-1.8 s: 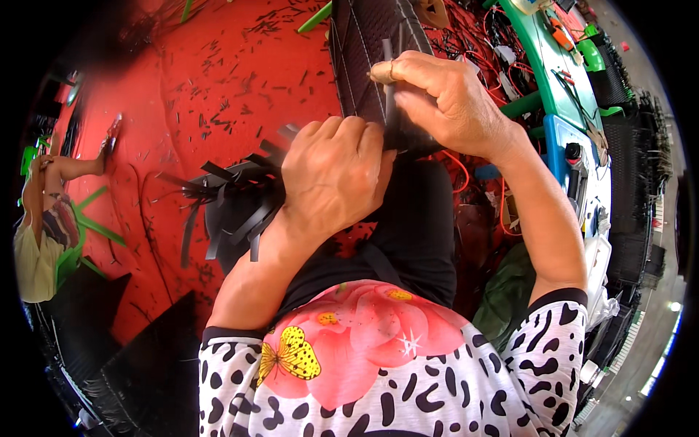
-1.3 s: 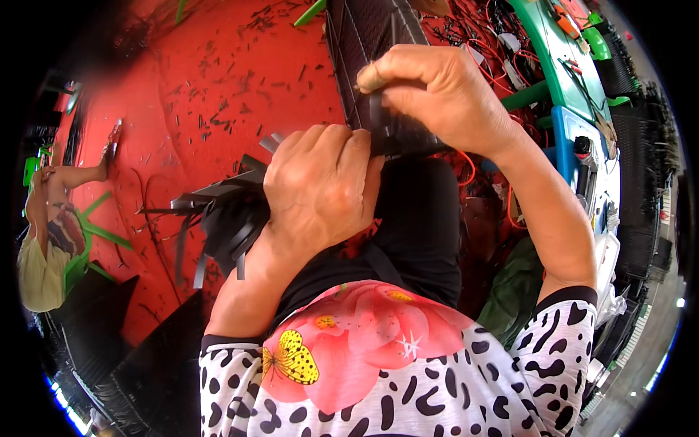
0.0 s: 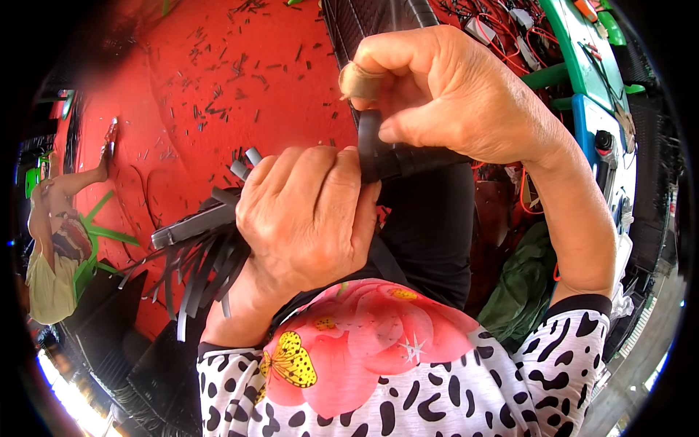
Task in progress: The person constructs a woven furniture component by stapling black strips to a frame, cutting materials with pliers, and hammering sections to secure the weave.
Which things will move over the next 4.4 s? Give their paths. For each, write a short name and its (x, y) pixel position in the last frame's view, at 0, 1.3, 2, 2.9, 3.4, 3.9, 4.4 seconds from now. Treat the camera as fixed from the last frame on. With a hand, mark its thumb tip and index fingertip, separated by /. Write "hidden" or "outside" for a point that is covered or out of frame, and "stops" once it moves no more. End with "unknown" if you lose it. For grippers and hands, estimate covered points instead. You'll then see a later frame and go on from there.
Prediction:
black woven furniture frame: (395, 158) (392, 168) (392, 170) (386, 177) (392, 165) (406, 114) (411, 119)
black weaving strip: (369, 137) (368, 148) (368, 153) (364, 164) (369, 152) (404, 180) (411, 192)
left hand: (356, 177)/(348, 156) (360, 183)/(347, 153) (356, 180)/(345, 155) (352, 183)/(340, 158) (354, 174)/(345, 155) (361, 151)/(373, 118) (368, 145)/(384, 124)
right hand: (392, 131)/(355, 103) (392, 130)/(364, 104) (389, 139)/(360, 112) (383, 156)/(332, 130) (386, 168)/(378, 143) (420, 202)/(432, 198) (401, 172)/(408, 183)

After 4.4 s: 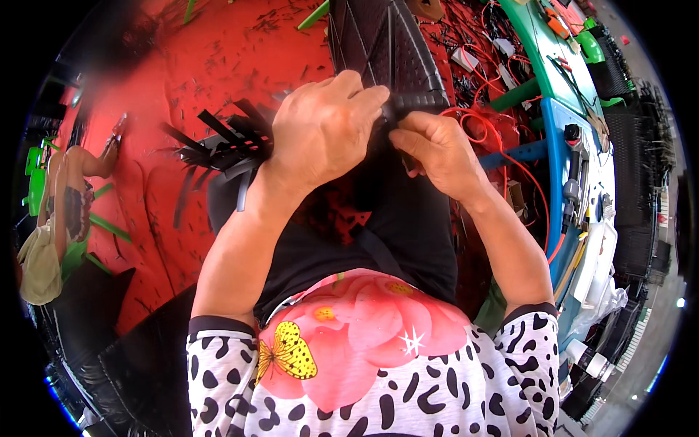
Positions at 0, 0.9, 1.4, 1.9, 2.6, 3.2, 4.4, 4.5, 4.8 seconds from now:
black woven furniture frame: (399, 87) (391, 83) (393, 82) (393, 86) (394, 87) (396, 85) (397, 110) stops
black weaving strip: (400, 147) (396, 114) (403, 115) (403, 122) (402, 118) (395, 118) hidden hidden hidden
left hand: (368, 107)/(379, 90) (379, 92)/(363, 86) (382, 96)/(367, 93) (380, 97)/(365, 92) (384, 97)/(363, 95) (388, 98)/(360, 92) (381, 111)/(363, 90) stops
right hand: (392, 129)/(398, 143) (400, 122)/(402, 116) (394, 122)/(399, 118) (389, 134)/(395, 125) (397, 119)/(401, 116) (386, 121)/(403, 122) (384, 87)/(379, 93) (384, 87)/(379, 93) (378, 96)/(366, 101)

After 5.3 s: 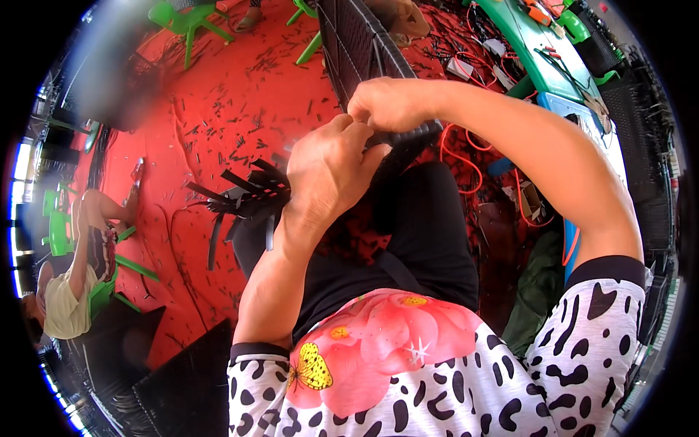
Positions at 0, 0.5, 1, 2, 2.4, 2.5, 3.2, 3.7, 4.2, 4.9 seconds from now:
black woven furniture frame: (398, 142) (387, 154) (385, 150) (371, 153) (375, 152) (373, 154) (369, 155) (376, 161) (385, 160) (389, 148)
left hand: (381, 149)/(365, 129) (369, 145)/(367, 128) (364, 147)/(367, 132) (358, 128)/(357, 128) (363, 135)/(364, 135) (366, 133)/(365, 135) (379, 134)/(375, 133) (371, 141)/(371, 135) (376, 145)/(373, 136) (369, 150)/(372, 112)
right hand: (375, 127)/(367, 130) (380, 112)/(373, 106) (374, 108)/(371, 102) (378, 110)/(372, 107) (383, 111)/(377, 108) (383, 111)/(377, 108) (389, 113)/(378, 106) (390, 110)/(379, 101) (388, 113)/(379, 106) (385, 107)/(371, 91)

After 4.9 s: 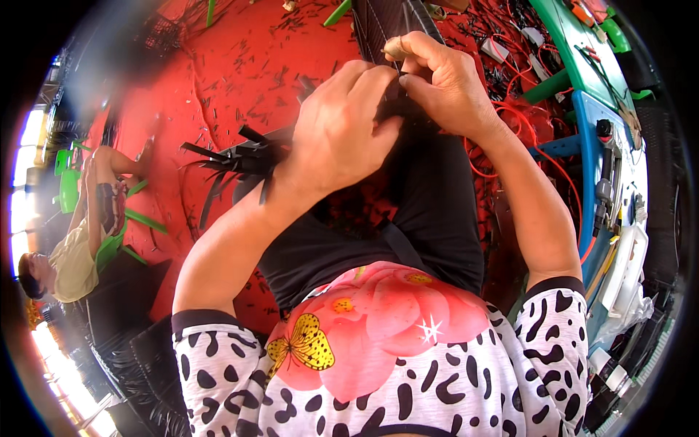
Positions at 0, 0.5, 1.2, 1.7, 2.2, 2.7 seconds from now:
black woven furniture frame: (406, 118) (377, 109) (368, 109) (387, 66) (380, 65) (363, 65)
left hand: (384, 118)/(390, 78) (401, 220)/(411, 215) (408, 219)/(420, 208) (397, 104)/(381, 99) (400, 118)/(378, 111) (399, 119)/(376, 112)
right hand: (405, 74)/(392, 55) (399, 73)/(385, 59) (391, 115)/(389, 83) (426, 115)/(416, 124) (422, 89)/(443, 127) (365, 33)/(377, 62)

